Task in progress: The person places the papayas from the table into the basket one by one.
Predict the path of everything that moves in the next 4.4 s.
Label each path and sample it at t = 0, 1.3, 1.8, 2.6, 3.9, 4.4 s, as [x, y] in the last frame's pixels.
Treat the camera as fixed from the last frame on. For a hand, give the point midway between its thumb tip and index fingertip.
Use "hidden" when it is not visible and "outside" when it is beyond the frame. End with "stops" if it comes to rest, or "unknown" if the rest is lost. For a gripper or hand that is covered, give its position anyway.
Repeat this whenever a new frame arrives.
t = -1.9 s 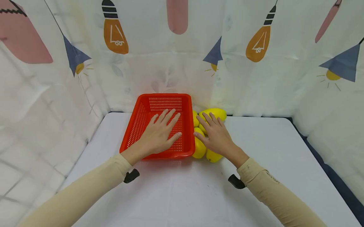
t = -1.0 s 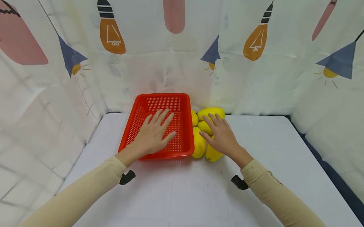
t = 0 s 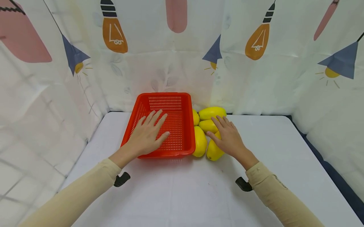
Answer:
right hand: [205, 126] [215, 129] [218, 130] [220, 131] stops

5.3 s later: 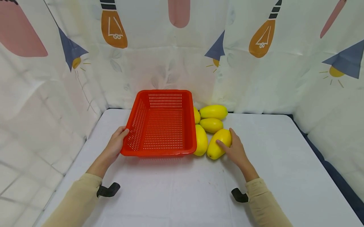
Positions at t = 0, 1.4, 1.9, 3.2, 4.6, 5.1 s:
large yellow papaya: [220, 144] [221, 133] [214, 128] [199, 125] [186, 126] [180, 128]
right hand: [220, 135] [222, 125] [215, 119] [198, 114] [182, 113] [176, 115]

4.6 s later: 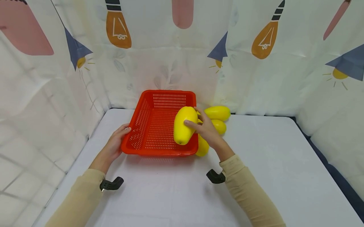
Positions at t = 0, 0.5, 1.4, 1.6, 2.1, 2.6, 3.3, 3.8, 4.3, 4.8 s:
large yellow papaya: [185, 125] [180, 126] [173, 128] [171, 129] [168, 130] [170, 137] stops
right hand: [183, 113] [178, 114] [169, 117] [167, 118] [163, 120] [163, 119] [171, 115] [177, 113] [188, 110] [196, 110]

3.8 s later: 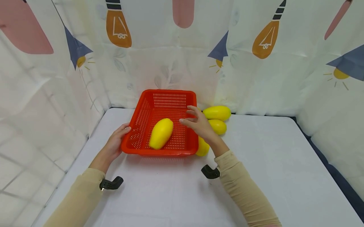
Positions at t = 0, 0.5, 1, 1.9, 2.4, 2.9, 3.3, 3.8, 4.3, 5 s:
right hand: [178, 113] [188, 110] [196, 110] [205, 110] [210, 111] [213, 113] [215, 114] [219, 115] [222, 116] [222, 119]

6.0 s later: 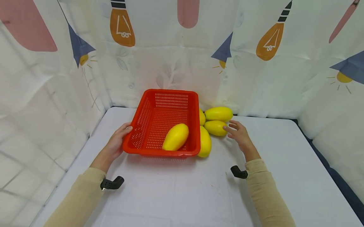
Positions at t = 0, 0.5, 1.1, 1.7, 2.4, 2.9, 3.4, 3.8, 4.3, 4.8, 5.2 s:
small yellow papaya: [216, 128] [216, 128] [216, 128] [216, 128] [216, 128] [217, 128] [218, 127] [218, 126] [218, 124] [217, 122] [216, 120]
right hand: [222, 124] [221, 124] [218, 125] [216, 124] [215, 125] [216, 125] [218, 124] [218, 123] [217, 121] [217, 119] [217, 117]

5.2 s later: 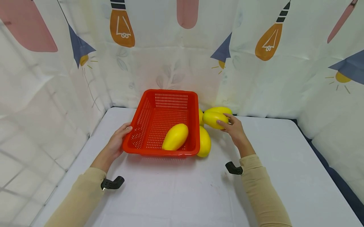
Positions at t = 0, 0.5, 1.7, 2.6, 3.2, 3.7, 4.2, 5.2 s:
small yellow papaya: [216, 120] [215, 118] [209, 115] [203, 113] [200, 113] [198, 113] [197, 113] [162, 127]
right hand: [216, 117] [215, 115] [209, 112] [202, 110] [199, 109] stops

